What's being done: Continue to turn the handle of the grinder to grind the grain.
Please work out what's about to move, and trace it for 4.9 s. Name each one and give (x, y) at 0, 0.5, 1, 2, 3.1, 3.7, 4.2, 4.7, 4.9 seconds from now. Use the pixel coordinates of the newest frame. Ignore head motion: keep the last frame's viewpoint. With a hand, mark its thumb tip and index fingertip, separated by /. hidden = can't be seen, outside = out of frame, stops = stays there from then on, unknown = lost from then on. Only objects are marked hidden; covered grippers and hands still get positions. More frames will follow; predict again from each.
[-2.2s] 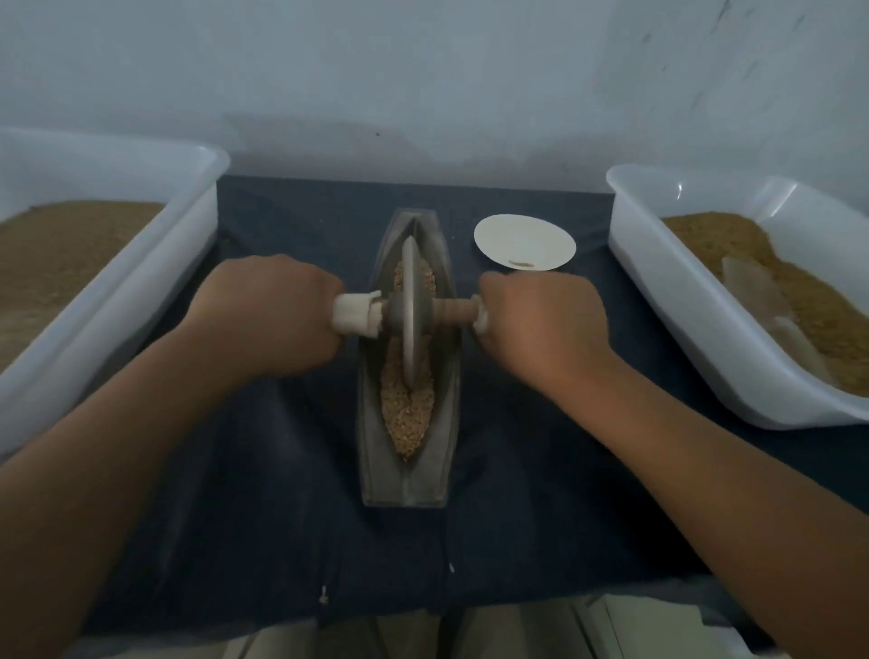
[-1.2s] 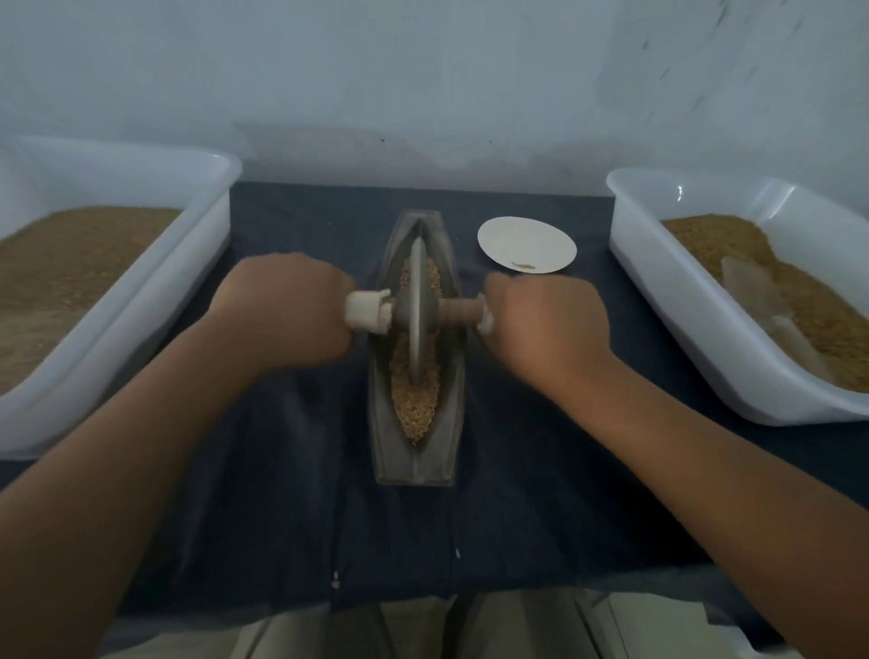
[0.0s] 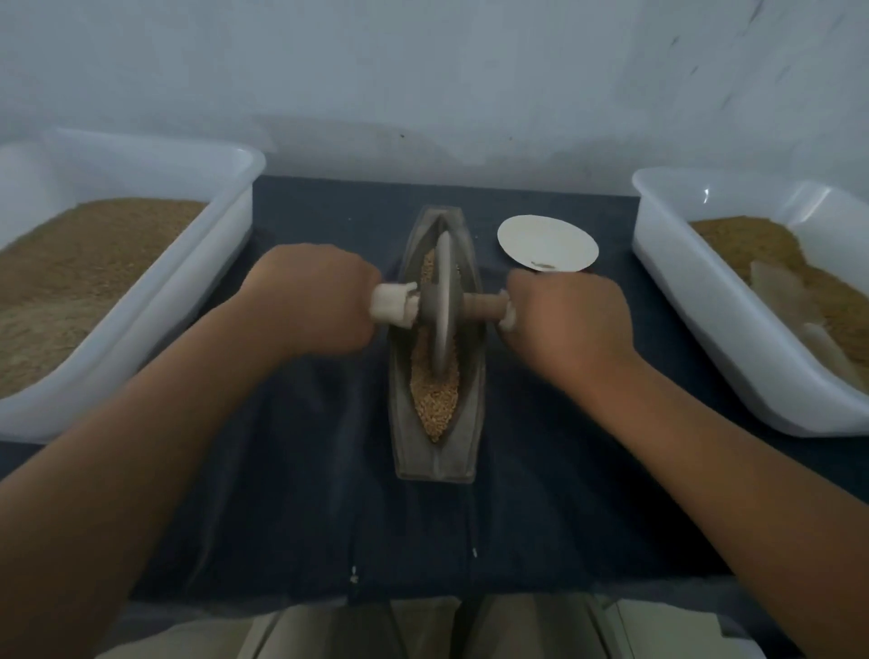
metal grinding wheel with two handles: (443, 304) (449, 269) (439, 265) (433, 329) (449, 328) (441, 325) (443, 283) (443, 258) (440, 328)
left hand: (369, 319)/(358, 313) (380, 281)/(371, 273) (379, 279)/(364, 278) (361, 347)/(342, 341) (372, 326)/(353, 316) (368, 332)/(344, 328) (381, 296)/(365, 290) (383, 269)/(374, 265) (365, 346)/(345, 340)
right hand: (517, 304)/(533, 313) (509, 268)/(530, 283) (513, 263)/(528, 270) (515, 306)/(544, 324) (522, 323)/(547, 339) (521, 313)/(546, 330) (515, 275)/(536, 289) (528, 254)/(532, 265) (522, 316)/(546, 329)

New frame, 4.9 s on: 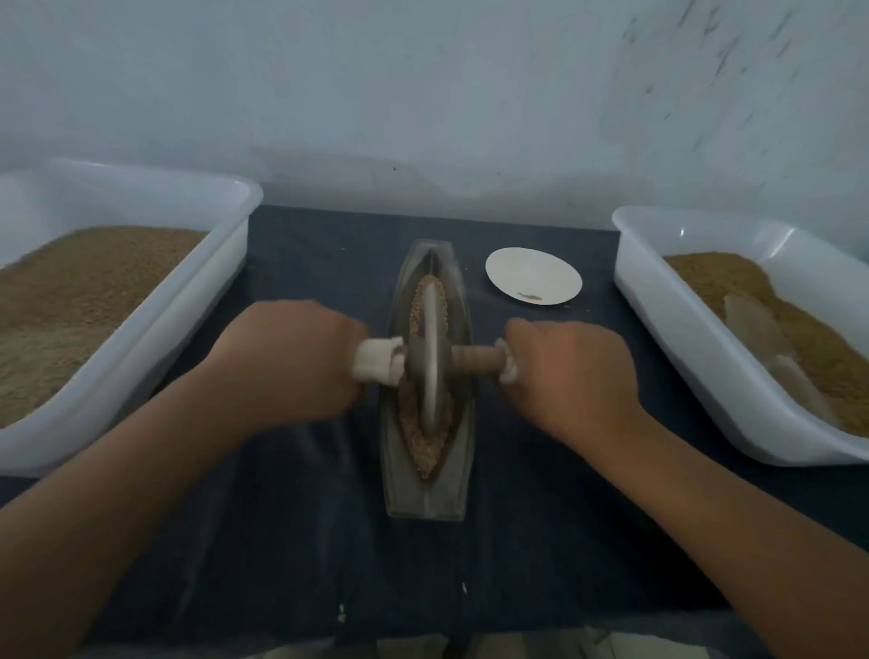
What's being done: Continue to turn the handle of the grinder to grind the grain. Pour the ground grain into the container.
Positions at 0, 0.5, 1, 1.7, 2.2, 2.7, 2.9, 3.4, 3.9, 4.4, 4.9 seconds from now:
metal grinding wheel with two handles: (430, 359) (441, 318) (428, 289) (430, 301) (435, 292) (434, 286) (439, 327) (434, 302) (438, 284) (433, 302) (434, 330)
left hand: (357, 376)/(337, 370) (373, 319)/(362, 315) (376, 303)/(360, 303) (372, 311)/(364, 308) (373, 303)/(365, 298) (371, 296)/(366, 288) (363, 326)/(357, 323) (372, 309)/(362, 305) (374, 292)/(370, 286) (371, 307)/(362, 303) (366, 336)/(357, 330)
right hand: (510, 348)/(533, 361) (506, 310)/(526, 330) (516, 282)/(516, 294) (516, 298)/(523, 313) (510, 284)/(521, 302) (502, 282)/(518, 297) (512, 327)/(532, 345) (509, 297)/(524, 314) (497, 278)/(519, 299) (512, 296)/(524, 315) (492, 335)/(512, 342)

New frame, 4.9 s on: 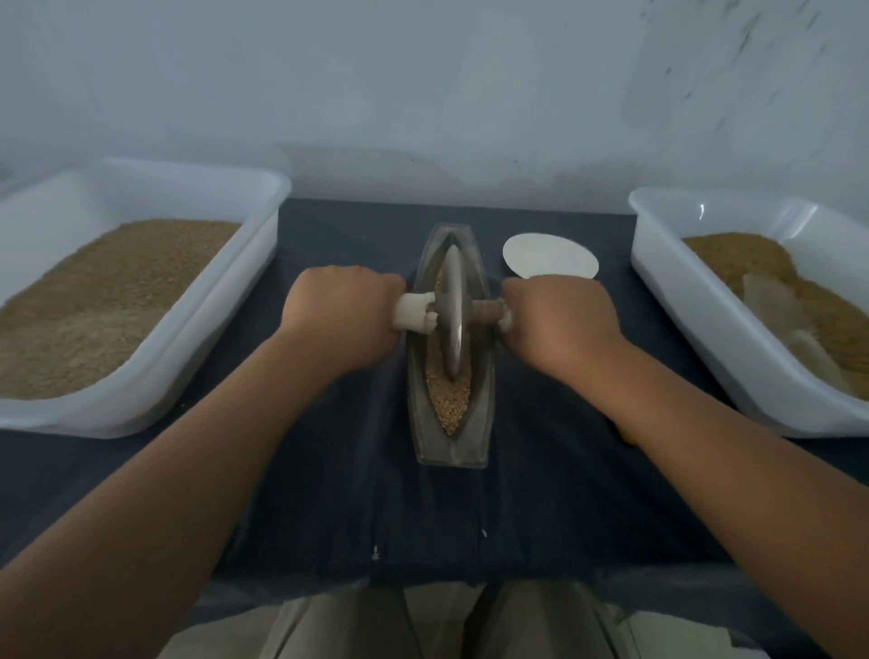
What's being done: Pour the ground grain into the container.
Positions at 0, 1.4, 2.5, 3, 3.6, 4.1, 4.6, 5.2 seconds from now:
metal grinding wheel with two handles: (454, 311) (315, 286) (309, 292) stops
boat-shaped metal grinder trough: (451, 360) (451, 360) (471, 342) (401, 335) outside outside outside outside
orange-handled brush: (626, 438) (594, 313) (547, 257) (563, 299) (513, 303) (175, 157) outside outside
left hand: (390, 318)/(383, 312) (326, 329)/(288, 346) (457, 275)/(490, 300) (396, 305)/(429, 297) outside outside outside outside
right hand: (509, 315)/(528, 321) (589, 305)/(574, 332) (503, 331)/(521, 333) (546, 320)/(531, 333) (519, 324)/(503, 319) (298, 223)/(278, 203) outside outside

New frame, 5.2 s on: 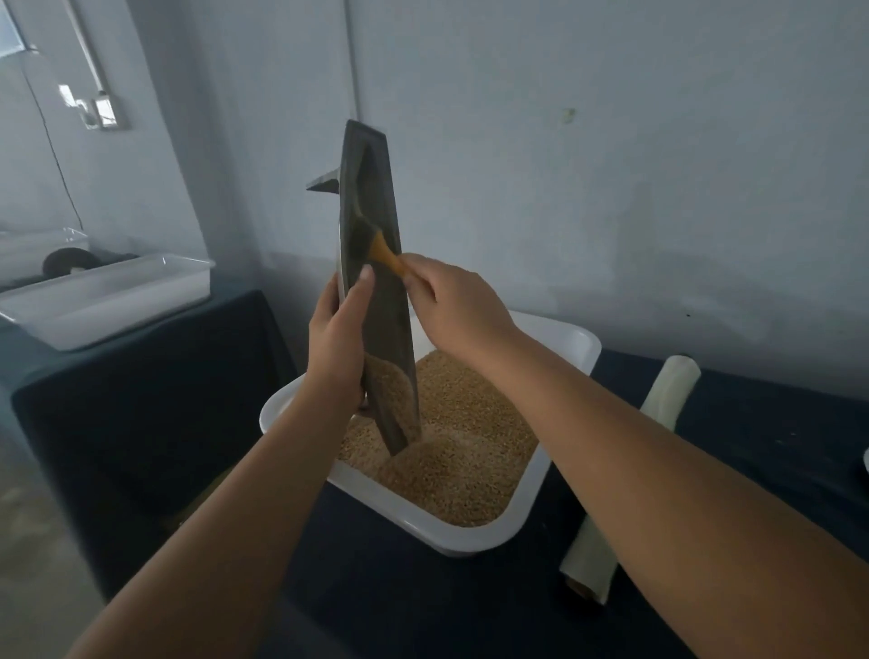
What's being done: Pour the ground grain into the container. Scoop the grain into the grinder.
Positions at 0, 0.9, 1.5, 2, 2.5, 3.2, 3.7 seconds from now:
boat-shaped metal grinder trough: (377, 289) (402, 246) (420, 230) (402, 226) (558, 277) outside (856, 599)
orange-handled brush: (380, 250) (407, 340) (448, 403) (465, 378) (789, 356) outside outside
left hand: (373, 266)/(368, 265) (397, 257)/(378, 232) (418, 259)/(395, 224) (404, 252)/(369, 219) (543, 200)/(578, 241) outside (797, 526)/(782, 557)
right hand: (408, 272)/(395, 270) (451, 330)/(421, 326) (484, 389)/(453, 380) (508, 389)/(480, 370) (857, 408)/(813, 441) outside outside

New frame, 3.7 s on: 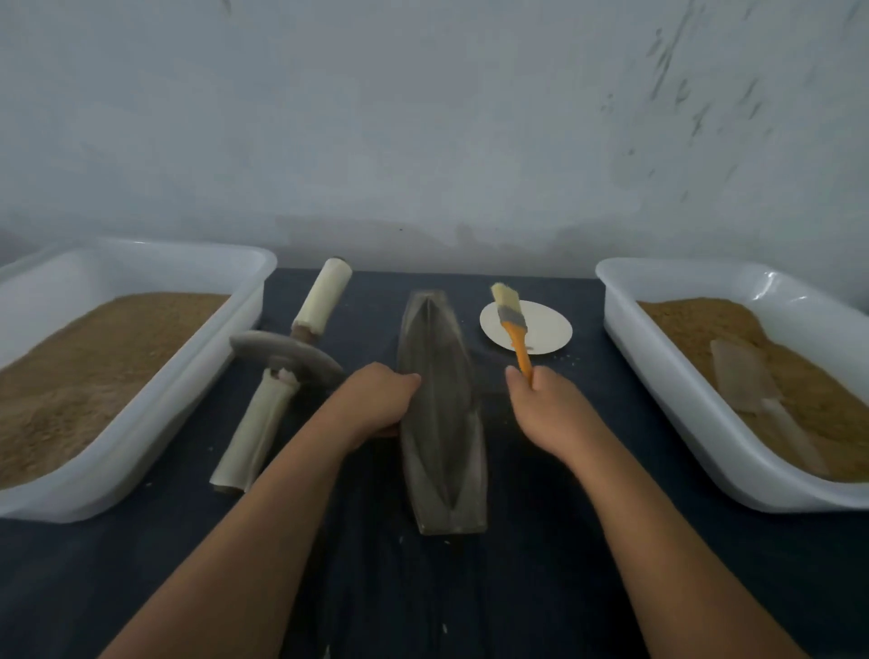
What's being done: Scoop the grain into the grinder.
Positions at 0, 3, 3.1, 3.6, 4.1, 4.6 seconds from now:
orange-handled brush: (516, 333) (539, 374) stops
clear plastic scoop: (756, 389) (765, 317) (766, 310) (543, 322) (458, 338) (464, 432)
left hand: (416, 374)/(408, 399) (302, 386)/(265, 388) (314, 383)/(273, 382) (305, 378)/(281, 384) (302, 371)/(280, 381) (303, 371)/(279, 377)
right hand: (507, 365)/(514, 402) (784, 337)/(796, 353) (793, 329)/(802, 351) (585, 333)/(605, 355) (491, 344)/(522, 343) (523, 414)/(557, 407)

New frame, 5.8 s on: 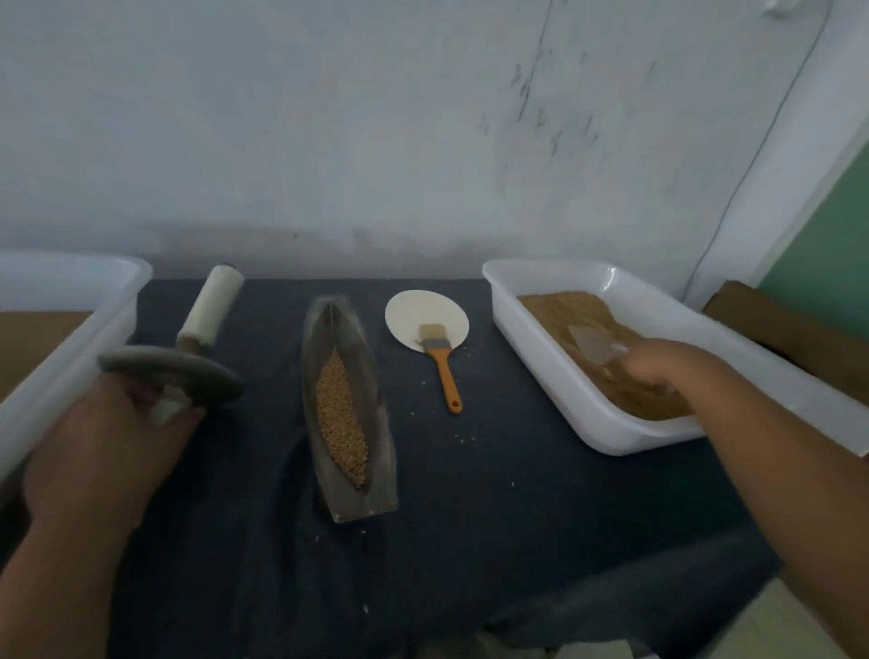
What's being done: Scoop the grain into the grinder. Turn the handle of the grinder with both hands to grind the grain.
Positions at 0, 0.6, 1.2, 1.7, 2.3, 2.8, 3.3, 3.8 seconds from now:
metal grinding wheel with two handles: (171, 374) (181, 365) (355, 372) (350, 400) (351, 371) (336, 349) (338, 358) (346, 397)
left hand: (202, 404)/(159, 407) (184, 395)/(168, 417) (315, 383)/(298, 365) (285, 425)/(249, 413) (291, 387)/(291, 381) (273, 369)/(265, 369) (271, 378)/(261, 378) (267, 416)/(252, 412)
right hand: (609, 356)/(627, 338) (396, 321)/(396, 290) (409, 373)/(438, 372) (416, 404)/(446, 398) (407, 377)/(424, 379) (395, 343)/(412, 346) (395, 348)/(414, 358) (413, 388)/(433, 390)

